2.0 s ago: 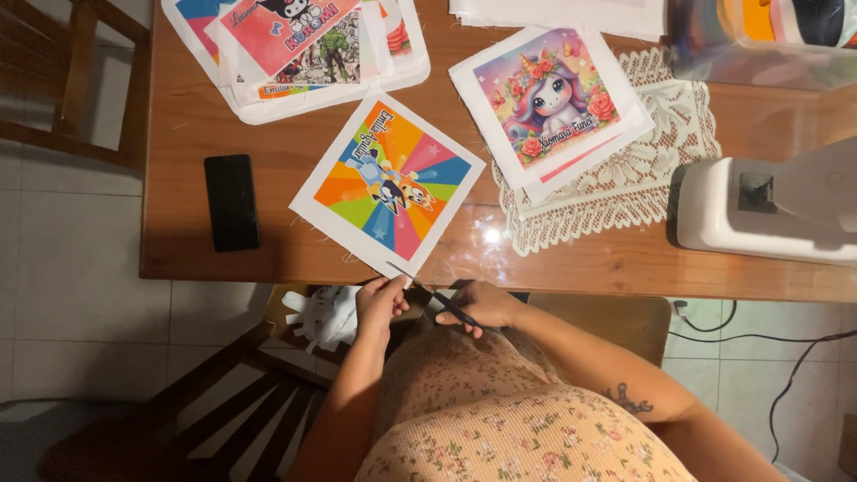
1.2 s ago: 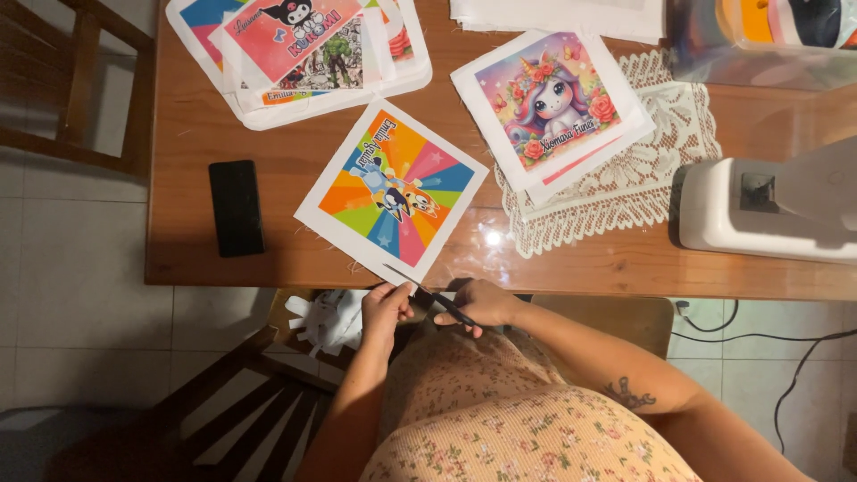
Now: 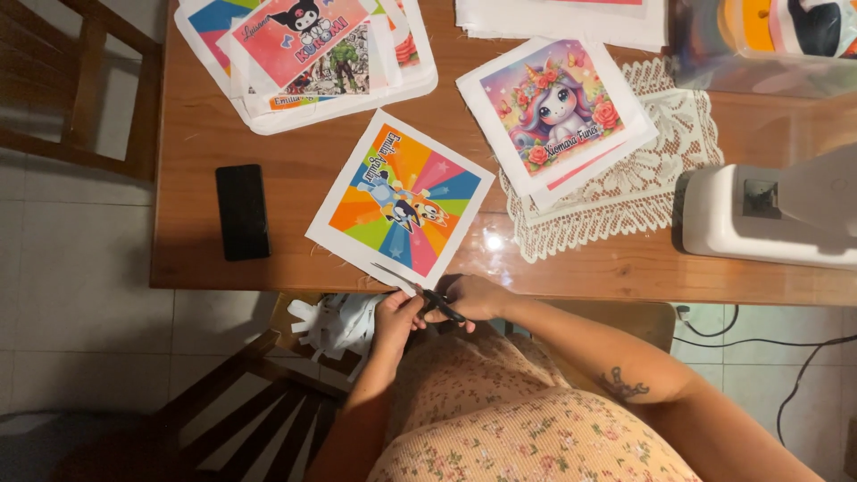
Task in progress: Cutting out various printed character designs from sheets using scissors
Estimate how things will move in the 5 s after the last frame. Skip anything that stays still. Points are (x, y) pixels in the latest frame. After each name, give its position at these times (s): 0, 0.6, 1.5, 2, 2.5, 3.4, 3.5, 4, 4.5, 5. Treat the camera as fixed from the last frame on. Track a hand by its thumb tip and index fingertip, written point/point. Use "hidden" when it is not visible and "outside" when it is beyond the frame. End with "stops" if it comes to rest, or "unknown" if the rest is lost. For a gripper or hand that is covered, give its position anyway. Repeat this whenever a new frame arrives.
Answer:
black-handled scissors: (420, 291) (412, 290) (402, 286) (400, 287) (393, 284) (378, 281) (378, 282) (372, 280) (368, 280) (363, 281)
left hand: (423, 299)/(424, 301) (421, 299)/(425, 297) (425, 309)/(425, 310) (424, 309)/(423, 317) (426, 310)/(428, 318) (429, 310)/(426, 316) (429, 308)/(425, 317) (428, 308)/(427, 316) (429, 312)/(424, 315) (429, 316)/(427, 320)
right hand: (429, 321)/(451, 322) (424, 319)/(446, 320) (413, 315)/(433, 318) (417, 311)/(430, 313) (414, 305)/(424, 310) (396, 302)/(406, 305) (397, 300)/(405, 302) (389, 300)/(400, 301) (381, 300)/(395, 302) (373, 301)/(387, 300)

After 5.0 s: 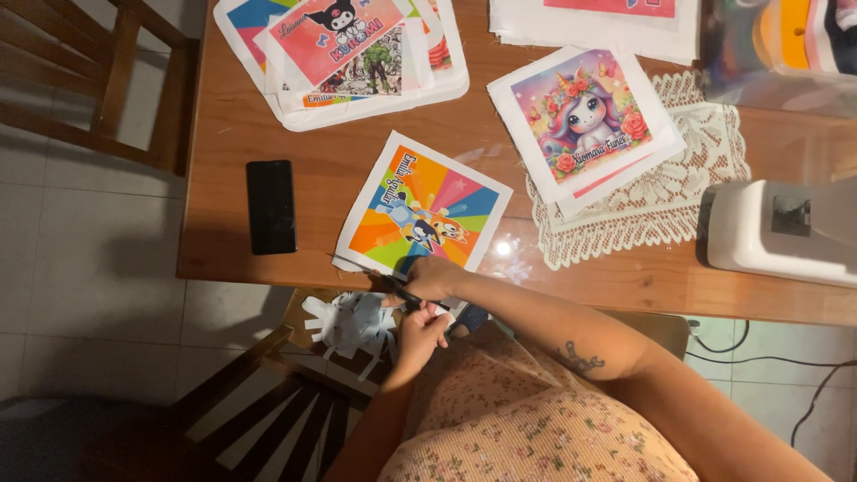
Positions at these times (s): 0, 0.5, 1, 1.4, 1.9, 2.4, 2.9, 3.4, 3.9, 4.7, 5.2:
black-handled scissors: (384, 280) (378, 278) (370, 277) (366, 274) (365, 275) (405, 244) (437, 234) (490, 188) (516, 310) (468, 312) (465, 314)
rainbow Bluey print sheet: (423, 214) (421, 215) (418, 215) (419, 215) (422, 220) (422, 220) (426, 214) (417, 199) (434, 193) stops
left hand: (445, 318)/(443, 322) (445, 319)/(446, 322) (446, 321)/(448, 322) (448, 322)/(450, 324) (454, 329)/(456, 330) (375, 343)/(370, 354) (385, 277)/(376, 260) (398, 287)/(380, 271) (432, 276)/(416, 271) (428, 285)/(424, 288) (430, 287)/(425, 286)
right hand: (394, 300)/(407, 300) (390, 297)/(407, 300) (380, 298)/(400, 301) (379, 300)/(396, 301) (385, 295)/(393, 299) (444, 272)/(447, 256) (475, 257)/(477, 229) (489, 214)/(496, 200) (516, 334)/(527, 344) (469, 342)/(485, 348) (461, 345)/(482, 352)

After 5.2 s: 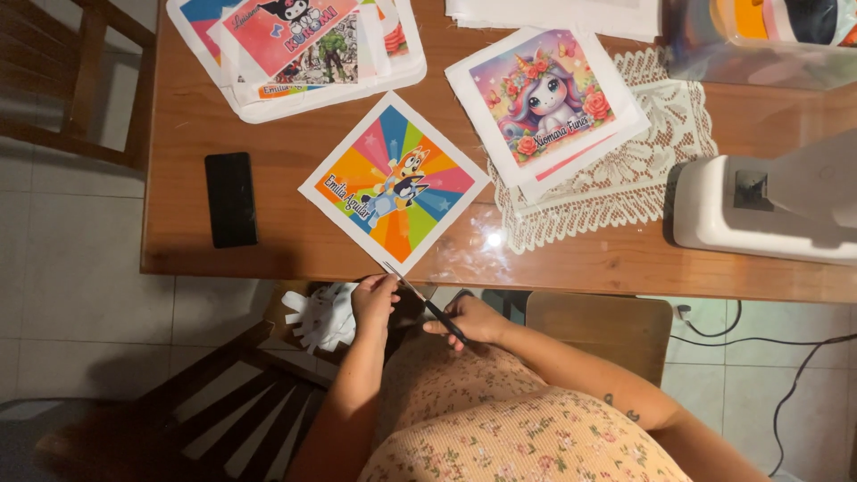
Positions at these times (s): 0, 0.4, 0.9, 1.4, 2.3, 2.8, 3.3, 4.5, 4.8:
black-handled scissors: (426, 301) (425, 303) (423, 303) (424, 303) (413, 293) (411, 289) (404, 286) (384, 277) (376, 274)
left hand: (396, 277)/(393, 277) (397, 278)/(393, 279) (397, 279)/(394, 279) (398, 279)/(395, 280) (401, 285)/(401, 283) (403, 286)/(404, 287) (404, 290)/(405, 286) (402, 300)/(404, 293) (395, 299)/(404, 296)
right hand: (421, 333)/(444, 339) (420, 334)/(443, 340) (416, 335)/(442, 340) (420, 336)/(444, 340) (413, 323)/(440, 327) (411, 322)/(436, 325) (414, 316)/(430, 321) (393, 310)/(417, 311) (399, 302)/(407, 309)

